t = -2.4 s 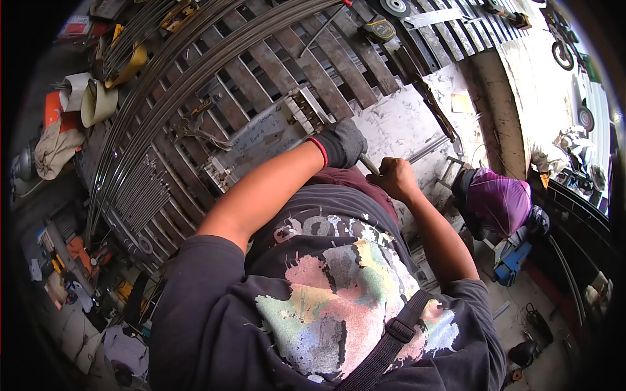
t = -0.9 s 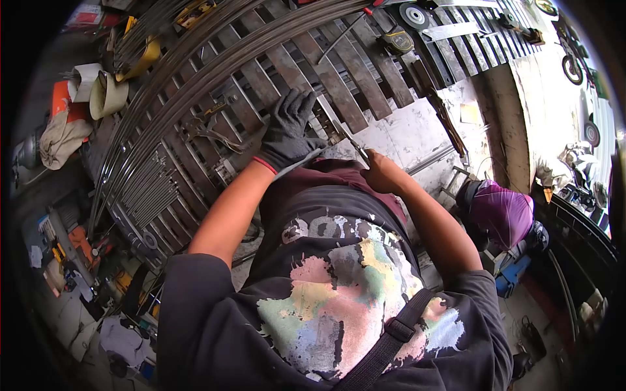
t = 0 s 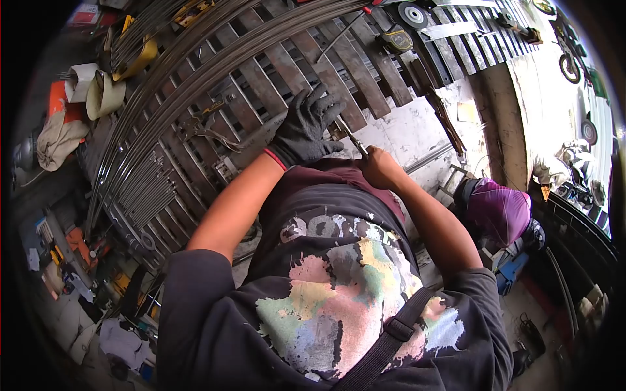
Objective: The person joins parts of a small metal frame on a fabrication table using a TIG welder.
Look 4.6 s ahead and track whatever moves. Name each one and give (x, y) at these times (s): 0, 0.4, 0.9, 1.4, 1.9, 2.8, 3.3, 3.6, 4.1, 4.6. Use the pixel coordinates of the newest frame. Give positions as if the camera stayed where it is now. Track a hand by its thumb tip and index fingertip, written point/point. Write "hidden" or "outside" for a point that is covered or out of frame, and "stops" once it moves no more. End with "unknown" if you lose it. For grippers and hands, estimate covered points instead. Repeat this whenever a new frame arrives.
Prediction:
locking pliers (dark steel): (354, 142) (356, 144) (355, 143) (353, 142) (366, 152) stops
locking pliers (silver steel): (210, 132) (210, 132) (210, 132) (210, 132) (210, 132) (184, 131) (305, 231) (262, 262) (261, 232) (245, 262)
left hand: (340, 148)/(341, 102) (339, 137)/(344, 111) (339, 135)/(343, 111) (339, 134)/(342, 110) (308, 164)/(299, 127) (181, 228)/(173, 213) (201, 203)/(198, 179) (202, 202)/(199, 184) stops
right hand: (356, 162)/(368, 161) (357, 161)/(368, 161) (352, 158)/(367, 161) (352, 162)/(366, 162) (327, 130)/(329, 106) (192, 156)/(212, 132) (304, 258)/(300, 249) (263, 276)/(260, 275) (261, 260)/(261, 243) (247, 274)/(246, 271)

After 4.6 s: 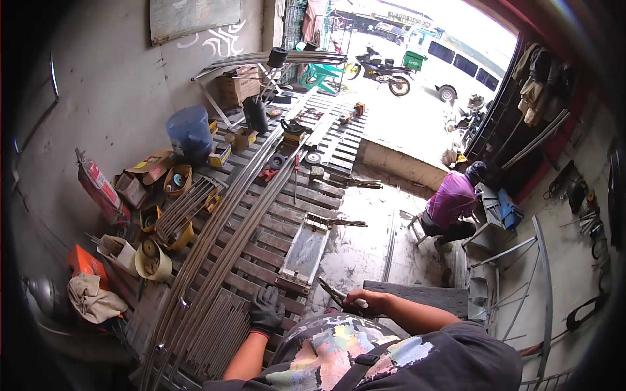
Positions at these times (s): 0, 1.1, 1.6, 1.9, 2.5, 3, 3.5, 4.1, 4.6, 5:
locking pliers (silver steel): (337, 295) (339, 299) (336, 306) (335, 307) (337, 309) (337, 309) (339, 303) (330, 298) (324, 294) (323, 295)
left hand: (283, 306)/(275, 290) (282, 306)/(275, 290) (283, 306)/(276, 289) (283, 305)/(275, 289) (281, 304)/(273, 289) (281, 305)/(274, 289) (288, 308)/(281, 289) (296, 300)/(293, 285) stops
right hand: (345, 301)/(344, 307) (344, 306)/(345, 310) (343, 314)/(340, 317) (345, 316)/(337, 318) (346, 318)/(337, 318) (346, 318)/(337, 317) (350, 309)/(350, 314) (338, 303)/(341, 306) (330, 299)/(332, 301) (330, 299)/(330, 301)

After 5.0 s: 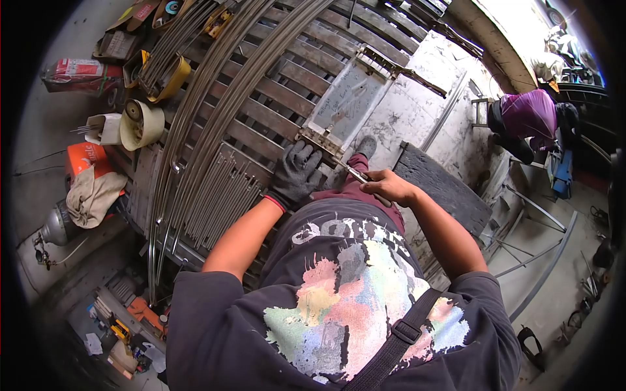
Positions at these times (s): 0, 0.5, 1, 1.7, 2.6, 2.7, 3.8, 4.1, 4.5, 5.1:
right hand: (363, 188)/(362, 184) (362, 188)/(366, 191) (363, 194)/(364, 188) (368, 195)/(360, 186) (365, 197)/(357, 186) (363, 197)/(360, 194) (348, 189)/(358, 192) (346, 184)/(357, 187) (340, 186)/(355, 189) (351, 181)/(364, 181)

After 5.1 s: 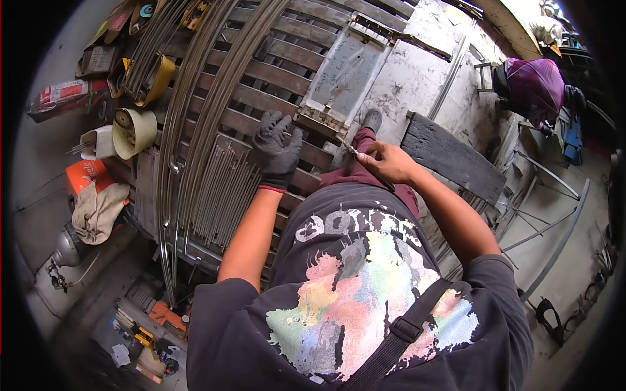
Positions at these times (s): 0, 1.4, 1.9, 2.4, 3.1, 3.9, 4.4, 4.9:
left hand: (299, 133)/(289, 118) (298, 119)/(281, 92) (297, 117)/(277, 100) (330, 185)/(303, 172) (352, 202)/(331, 195) (335, 60)/(307, 43) (336, 35)/(314, 23) (223, 19)/(210, 11)
right hand: (358, 158)/(373, 157) (393, 167)/(398, 157) (406, 161)/(410, 148) (409, 127)/(415, 125) (442, 98)/(442, 95) outside stops

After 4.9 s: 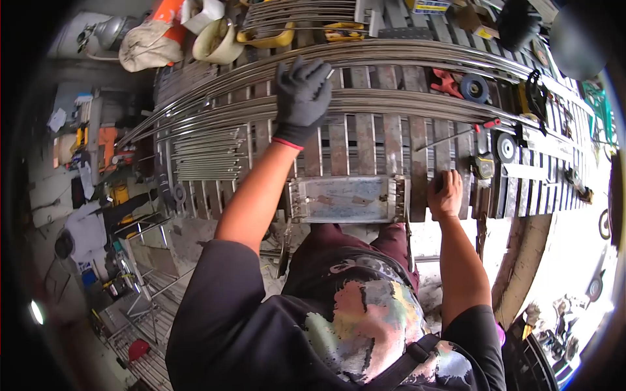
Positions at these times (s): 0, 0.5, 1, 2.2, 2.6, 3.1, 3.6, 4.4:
thin steel rod: hidden hidden (211, 178) (332, 183) (340, 177) (346, 181) stops
left hand: (327, 83)/(329, 67) (267, 140)/(250, 119) (220, 189)/(213, 172) (370, 202)/(367, 178) (373, 185)/(373, 177) (376, 185)/(378, 178) (379, 187)/(381, 178) (379, 185)/(382, 170)

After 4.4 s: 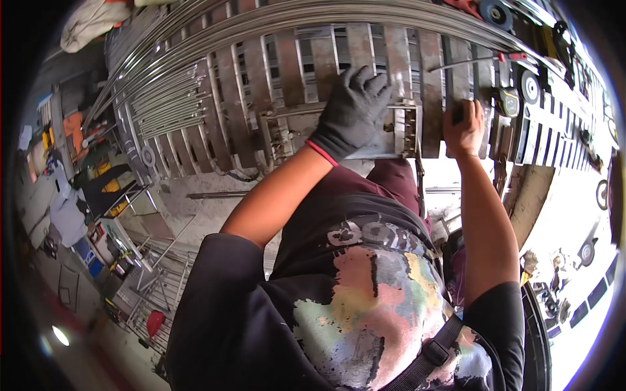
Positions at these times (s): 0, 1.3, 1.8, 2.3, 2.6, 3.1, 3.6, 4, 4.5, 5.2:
thin steel rod: hidden hidden hidden (170, 132) (171, 129) (168, 167) (360, 177) (353, 160) (349, 155) (335, 158)
left hand: (384, 111)/(388, 93) (385, 105)/(383, 65) (339, 158)/(345, 125) (186, 137)/(178, 123) (182, 124)/(180, 122) (182, 156)/(177, 139) (355, 177)/(359, 161) (350, 165)/(355, 151) (352, 156)/(359, 141) (356, 166)/(352, 135)
right hand: (451, 108)/(459, 104) (449, 109)/(459, 106) (451, 110)/(460, 106) (453, 136)/(459, 122) (452, 152)/(459, 136) (425, 167)/(430, 149) (380, 162)/(363, 175) (390, 145)/(372, 151) (389, 142)/(372, 150) (387, 135)/(381, 146)

